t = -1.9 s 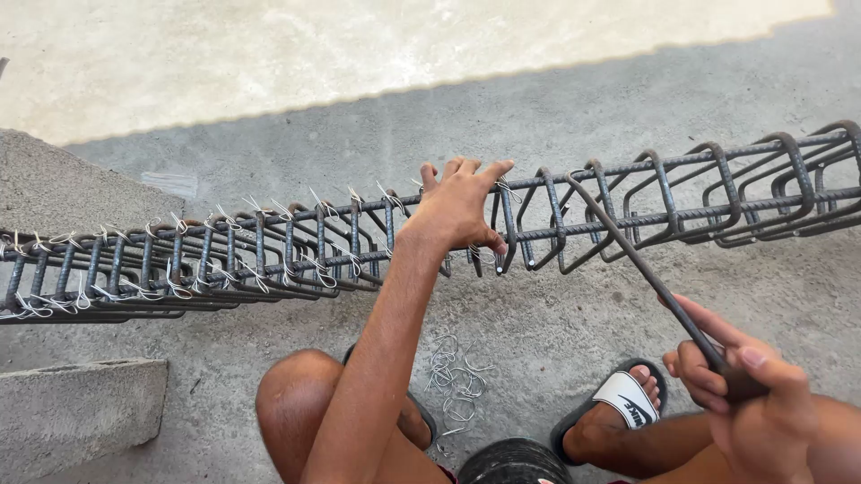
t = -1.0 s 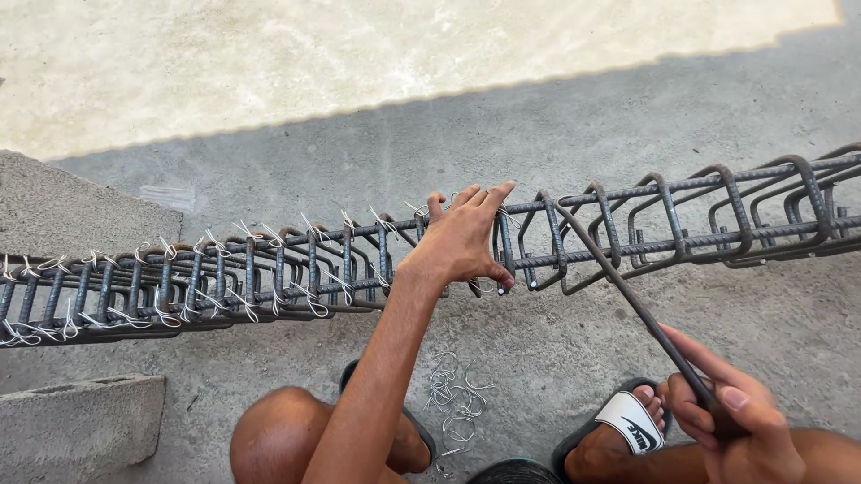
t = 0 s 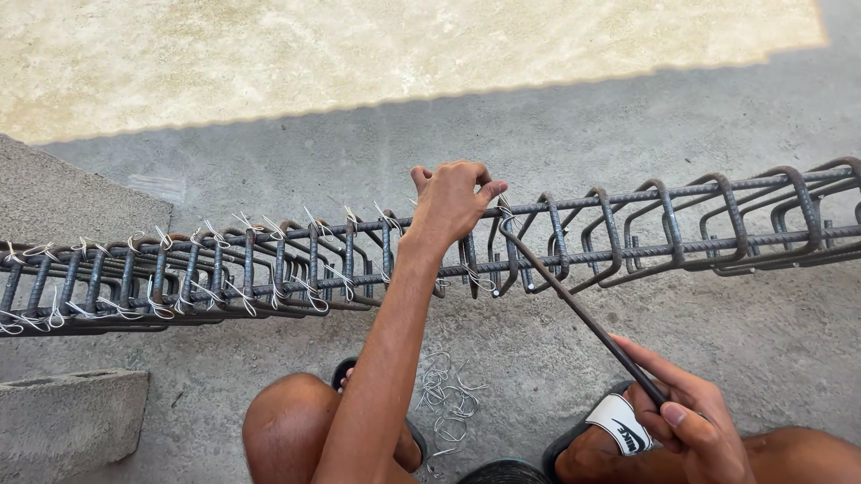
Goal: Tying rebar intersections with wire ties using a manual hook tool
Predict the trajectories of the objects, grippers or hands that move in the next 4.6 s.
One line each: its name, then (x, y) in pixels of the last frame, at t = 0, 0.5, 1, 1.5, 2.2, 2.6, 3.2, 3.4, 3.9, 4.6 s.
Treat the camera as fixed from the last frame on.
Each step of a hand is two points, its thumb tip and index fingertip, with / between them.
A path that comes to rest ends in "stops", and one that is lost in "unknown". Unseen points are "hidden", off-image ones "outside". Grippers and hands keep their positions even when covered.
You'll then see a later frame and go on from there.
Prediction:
long steel rebar tying hook: (581, 316) (583, 318) (580, 321) (573, 313) (580, 319) (601, 300) (644, 312) (651, 331) (641, 327) (580, 350)
left hand: (509, 186)/(491, 196) (508, 184)/(491, 197) (508, 183)/(491, 196) (502, 181)/(491, 193) (487, 183)/(481, 197) (499, 188)/(494, 201) (508, 199)/(508, 215) (513, 194)/(506, 216) (524, 223)/(510, 214) (486, 227)/(505, 197)
right hand: (668, 411)/(615, 341) (666, 404)/(613, 339) (667, 409)/(614, 339) (658, 403)/(609, 337) (652, 413)/(608, 345) (694, 386)/(632, 321) (780, 370)/(678, 330) (755, 392)/(687, 345) (761, 407)/(680, 342) (648, 458)/(604, 365)

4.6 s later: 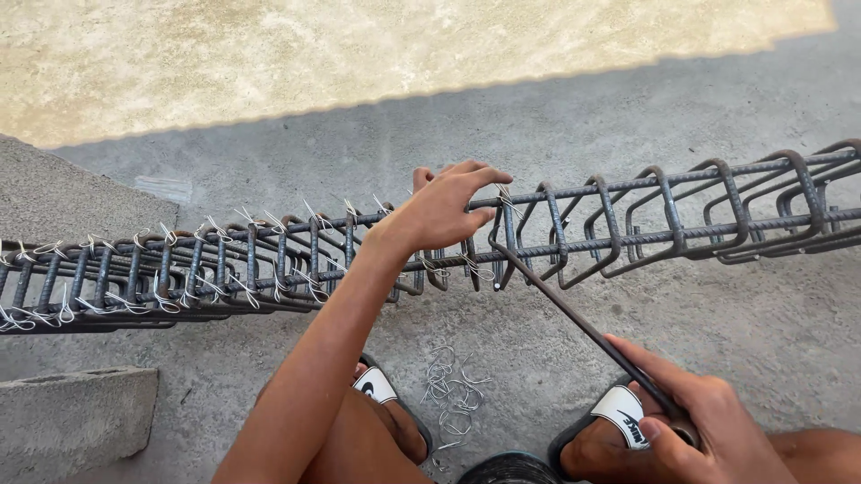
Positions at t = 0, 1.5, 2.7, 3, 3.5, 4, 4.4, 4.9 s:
long steel rebar tying hook: (587, 329) (501, 319) (510, 307) (496, 338) (501, 379) (509, 366) (505, 360) (494, 365)
left hand: (489, 209)/(508, 180) (472, 220)/(475, 197) (477, 228)/(473, 198) (475, 229)/(479, 193) (472, 228)/(474, 192) (472, 218)/(473, 186) (423, 205)/(418, 198) (435, 215)/(428, 203)
right hand: (656, 433)/(610, 344) (493, 411)/(511, 339) (495, 399)/(518, 330) (497, 462)/(509, 372) outside/(528, 403) (521, 477)/(535, 397) (515, 478)/(530, 399) (498, 479)/(510, 401)

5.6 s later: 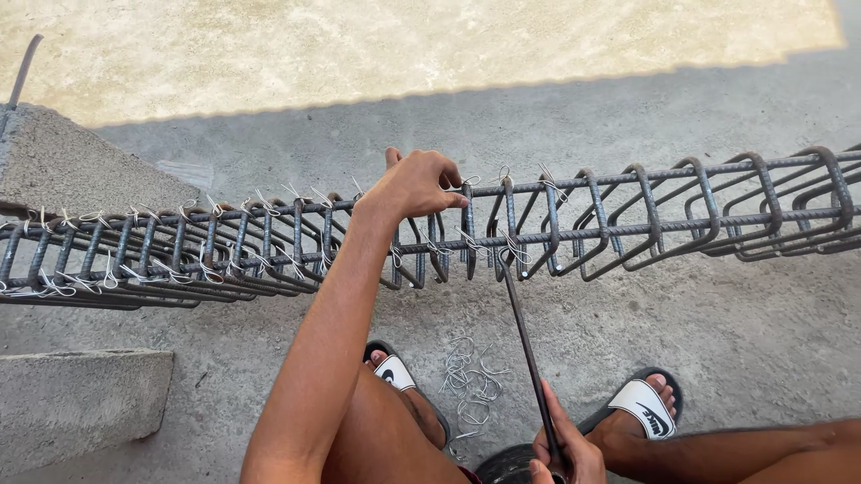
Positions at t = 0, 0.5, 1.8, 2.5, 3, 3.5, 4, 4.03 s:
long steel rebar tying hook: (527, 355) (541, 354) (532, 338) (535, 330) (545, 333) (544, 332) (636, 337) (638, 340)
left hand: (470, 204)/(455, 192) (471, 206)/(454, 193) (510, 276)/(499, 188) (503, 276)/(498, 187) (502, 275)/(500, 187) (503, 284)/(497, 184) (442, 420)/(429, 395) (442, 415)/(430, 392)
right hand: (532, 461)/(544, 386) (562, 462)/(559, 385) (531, 442)/(541, 367) (534, 431)/(544, 357) (554, 435)/(556, 358) (542, 436)/(554, 358) (666, 456)/(660, 364) (670, 455)/(661, 364)

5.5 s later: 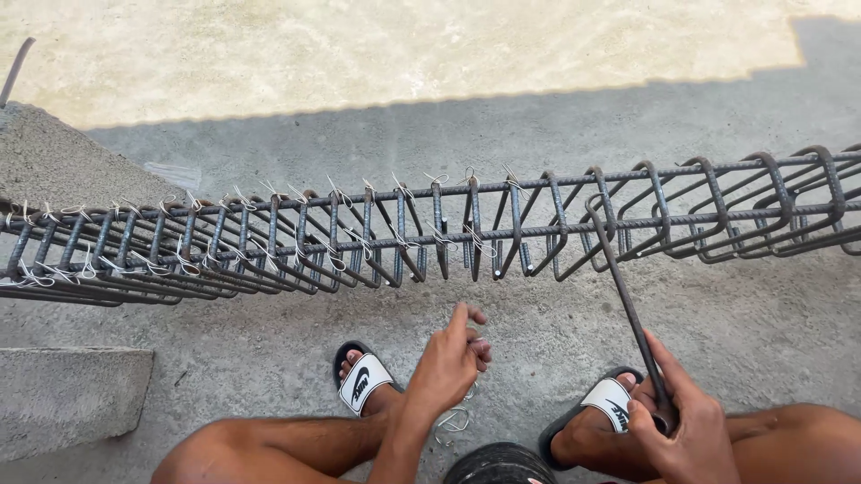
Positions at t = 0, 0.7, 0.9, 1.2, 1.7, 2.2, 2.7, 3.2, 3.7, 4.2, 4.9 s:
long steel rebar tying hook: (628, 309) (607, 262) (621, 252) (653, 205) (655, 127) (612, 160) (629, 96) (598, 111) (599, 120) (676, 158) (588, 278)
silver wire tie: (513, 186) (513, 186) (523, 190) (528, 181) (534, 192) (516, 178) (526, 184) (540, 196) (542, 197) (531, 170) (526, 172)
left hand: (473, 350)/(483, 320) (499, 179)/(502, 183) (504, 172)/(509, 174) (527, 187)/(505, 181) (513, 180)/(507, 187) (504, 170)/(503, 184) (529, 219)/(498, 198) (525, 232)/(502, 194) (529, 235)/(508, 186) (525, 227)/(497, 198) (527, 230)/(497, 203)
right hand: (637, 408)/(647, 338) (672, 335)/(629, 280) (686, 313)/(650, 264) (718, 209)/(678, 197) (718, 71)/(737, 43) (652, 139)/(689, 147) outside/(719, 28) outside/(645, 47) (623, 20)/(644, 64) (789, 92)/(763, 115) (639, 354)/(625, 319)

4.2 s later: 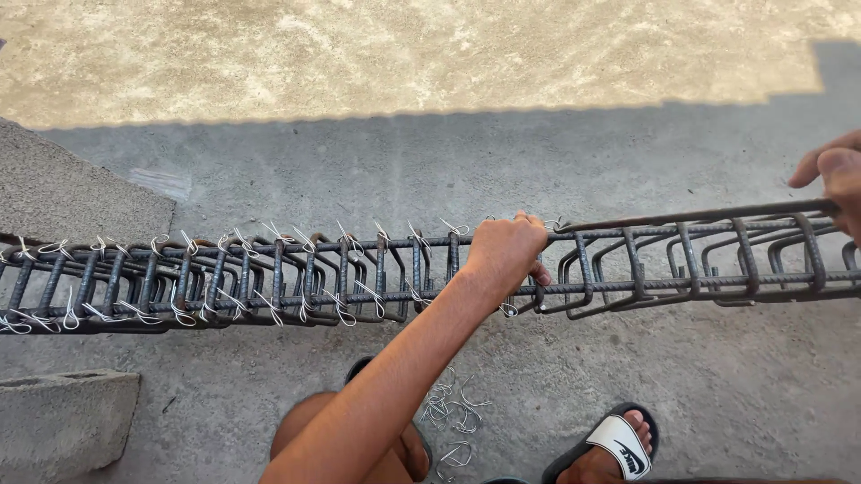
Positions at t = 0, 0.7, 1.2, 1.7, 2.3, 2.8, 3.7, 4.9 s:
long steel rebar tying hook: (706, 215) (613, 346) (627, 342) (721, 310) (696, 344) (686, 364) (648, 334) (597, 279)
silver wire tie: (553, 225) (558, 250) (552, 243) stops
left hand: (544, 283)/(516, 251) (546, 284)/(514, 253) (546, 287)/(513, 252) (508, 224)/(509, 229) (556, 235)/(507, 239) (557, 220)/(508, 211) (529, 196)/(513, 200) (522, 207)/(511, 207)
right hand: (837, 162)/(805, 181) (669, 437)/(653, 394) (745, 393)/(680, 380) outside/(820, 389) (811, 397)/(781, 429) (811, 418)/(782, 431) (737, 392)/(730, 423) (614, 360)/(622, 316)

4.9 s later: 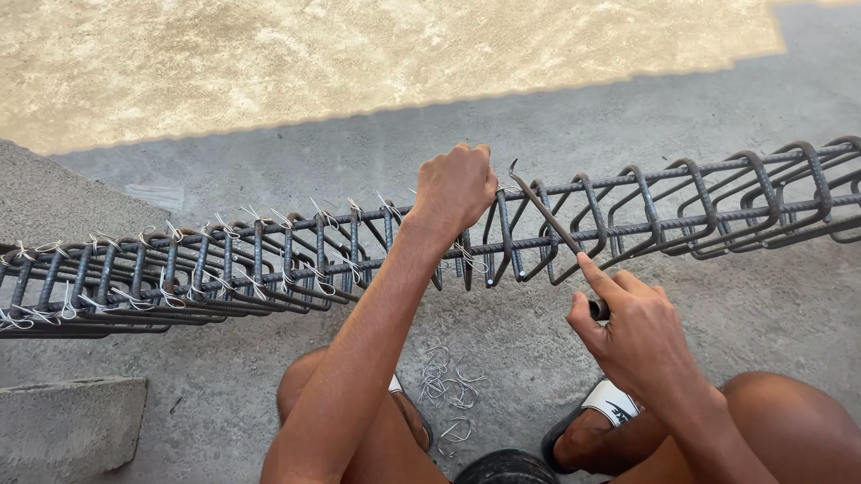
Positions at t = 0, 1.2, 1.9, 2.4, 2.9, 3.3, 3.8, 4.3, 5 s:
long steel rebar tying hook: (558, 230) (579, 177) stops
silver wire tie: hidden (523, 222) (543, 199) (566, 248) (557, 287) (550, 277) (552, 210) (550, 225) (552, 212)
left hand: (484, 172)/(475, 173) (531, 198)/(535, 200) (525, 187)/(517, 219) (547, 242)/(546, 275) (534, 303)/(519, 318) (532, 281)/(517, 307) (550, 183)/(545, 212) (566, 187)/(551, 213) (554, 165)/(549, 195)
right hand: (576, 301)/(583, 260) (566, 280)/(594, 225) (572, 224)/(574, 239) (587, 258)/(593, 296) (578, 294)/(592, 321) (578, 295)/(573, 311) (560, 236)/(554, 242) (542, 239)/(549, 244) (544, 221)/(537, 228)

